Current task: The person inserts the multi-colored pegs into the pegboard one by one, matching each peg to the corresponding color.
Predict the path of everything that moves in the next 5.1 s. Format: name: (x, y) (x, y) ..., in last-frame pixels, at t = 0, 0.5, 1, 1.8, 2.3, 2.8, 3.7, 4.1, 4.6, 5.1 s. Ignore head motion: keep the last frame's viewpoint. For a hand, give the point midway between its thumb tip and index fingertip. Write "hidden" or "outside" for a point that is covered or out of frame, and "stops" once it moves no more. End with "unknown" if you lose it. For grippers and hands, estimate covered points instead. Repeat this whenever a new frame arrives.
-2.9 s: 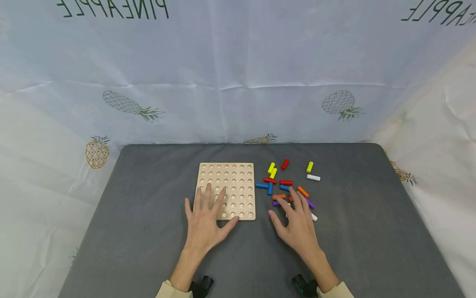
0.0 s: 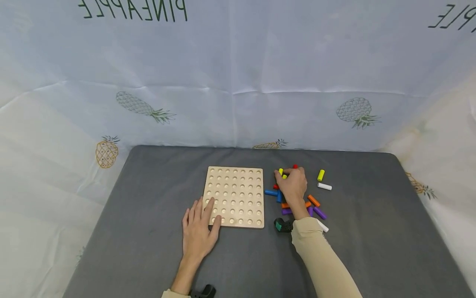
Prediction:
yellow peg: (281, 172) (280, 172) (278, 173) (268, 165) (258, 165) (248, 166) (242, 167) stops
right hand: (281, 172) (280, 173) (278, 173) (268, 165) (258, 168) (247, 169) (242, 169) stops

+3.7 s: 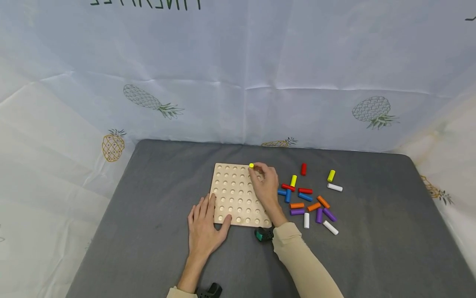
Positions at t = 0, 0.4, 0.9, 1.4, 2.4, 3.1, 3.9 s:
right hand: (251, 168) (251, 168) (250, 169) (251, 169) (251, 169) (260, 169) (288, 174)

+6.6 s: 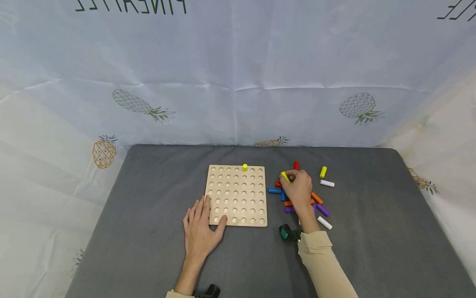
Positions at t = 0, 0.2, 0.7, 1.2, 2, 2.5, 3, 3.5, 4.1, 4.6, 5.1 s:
yellow peg: (285, 176) (284, 175) (276, 169) (267, 165) (255, 165) (254, 166) stops
right hand: (283, 176) (283, 175) (276, 171) (266, 167) (254, 167) (253, 167) (252, 168) (252, 168) (260, 167) (278, 164) (297, 164)

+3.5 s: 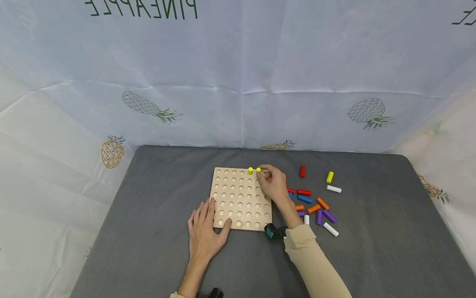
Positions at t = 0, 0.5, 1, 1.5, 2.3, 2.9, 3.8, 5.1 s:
yellow peg: (329, 177) (329, 177) (329, 177) (329, 177) (329, 177) (331, 174) (328, 177) (317, 170)
right hand: (258, 171) (266, 170) (284, 168) (303, 168) (327, 169) (334, 173) (330, 177) (318, 172)

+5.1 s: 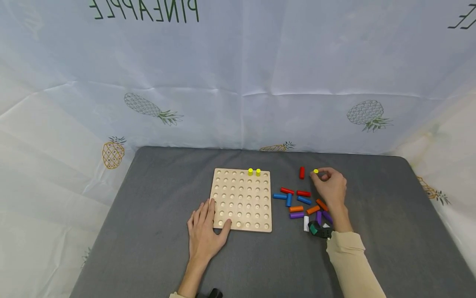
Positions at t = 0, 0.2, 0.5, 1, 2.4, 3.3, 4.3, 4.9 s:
yellow peg: (316, 171) (313, 170) (307, 169) (289, 167) (267, 172) stops
right hand: (317, 173) (314, 172) (307, 170) (289, 169) (267, 173) (266, 173) (273, 187) (274, 197)

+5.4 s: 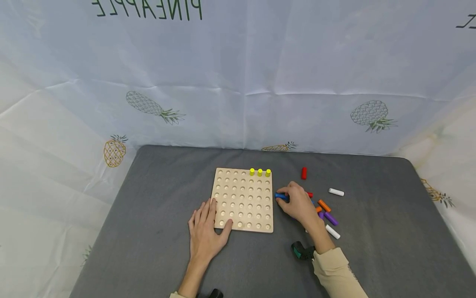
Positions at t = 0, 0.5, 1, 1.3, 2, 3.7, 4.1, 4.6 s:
blue peg: (282, 196) (282, 196) (280, 191) (277, 187) (275, 180) (253, 177) stops
right hand: (278, 199) (277, 198) (277, 193) (276, 190) (273, 182) (252, 179) stops

